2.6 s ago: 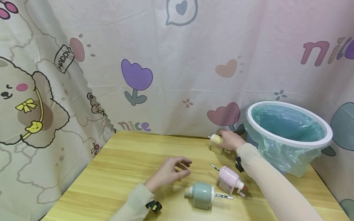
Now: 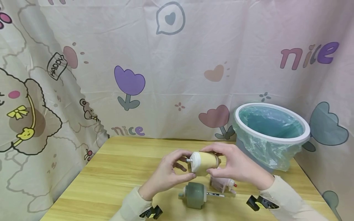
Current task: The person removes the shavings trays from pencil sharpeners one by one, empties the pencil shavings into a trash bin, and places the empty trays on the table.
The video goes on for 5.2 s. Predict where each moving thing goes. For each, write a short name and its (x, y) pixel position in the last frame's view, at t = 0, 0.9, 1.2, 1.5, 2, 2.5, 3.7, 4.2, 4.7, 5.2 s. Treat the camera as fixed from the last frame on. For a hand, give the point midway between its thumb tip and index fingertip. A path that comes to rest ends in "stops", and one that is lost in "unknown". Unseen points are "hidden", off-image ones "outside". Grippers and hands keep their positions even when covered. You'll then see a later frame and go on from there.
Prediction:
yellow pencil sharpener: (204, 163) (204, 166) (205, 166) (204, 167) (204, 168) (205, 169) (205, 172) (207, 171) (210, 170) (221, 167)
left hand: (192, 167) (192, 172) (192, 172) (191, 173) (191, 174) (192, 176) (191, 179) (192, 177) (194, 176) (184, 172)
right hand: (201, 164) (201, 168) (201, 168) (201, 169) (201, 170) (202, 171) (202, 173) (203, 171) (207, 171) (216, 169)

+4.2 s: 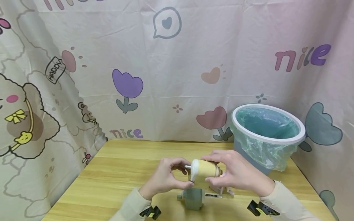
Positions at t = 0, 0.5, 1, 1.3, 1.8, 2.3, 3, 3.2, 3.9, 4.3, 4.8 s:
yellow pencil sharpener: (204, 171) (208, 170) (218, 168) (222, 173) (228, 185) (237, 202) (239, 206) stops
clear yellow shavings tray: (191, 176) (192, 174) (190, 170) (189, 168) (187, 165) (186, 161) (189, 154) (192, 151) (209, 133) (219, 120) (230, 112)
left hand: (190, 178) (192, 177) (182, 173) (179, 172) (177, 168) (176, 165) (180, 157) (183, 153) (200, 134) (212, 122) (224, 111)
right hand: (201, 172) (204, 171) (214, 170) (219, 174) (225, 189) (236, 205) (237, 209) (236, 207) (254, 184) (287, 143) (297, 128)

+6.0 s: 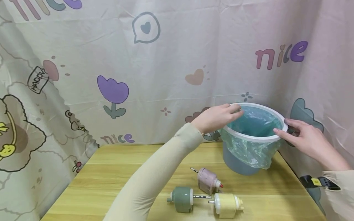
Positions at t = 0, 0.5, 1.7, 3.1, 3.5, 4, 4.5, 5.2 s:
yellow pencil sharpener: (227, 205) (227, 205) (227, 205) (227, 205) (227, 205) (226, 203) (226, 203) (225, 194)
clear yellow shavings tray: (236, 111) (234, 108) (236, 114) (205, 120) (198, 136) (184, 154) (177, 165) (181, 178)
left hand: (235, 115) (232, 113) (234, 117) (199, 121) (188, 137) (175, 155) (168, 166) (172, 180)
right hand: (281, 126) (281, 125) (281, 126) (240, 171) (226, 191) (221, 201) (218, 207) (221, 197)

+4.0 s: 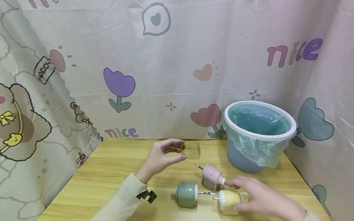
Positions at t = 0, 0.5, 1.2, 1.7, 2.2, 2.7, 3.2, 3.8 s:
yellow pencil sharpener: (231, 201) (231, 201) (231, 192) (225, 185) (221, 184) (215, 184) (211, 182) (205, 183)
clear yellow shavings tray: (191, 150) (183, 161) (187, 175) (194, 181) (196, 186) stops
left hand: (182, 151) (174, 162) (178, 176) (185, 183) (186, 185) (188, 186) (192, 186) (194, 191)
right hand: (226, 199) (224, 205) (228, 195) (220, 186) (216, 185) (210, 184) (205, 181) (200, 184)

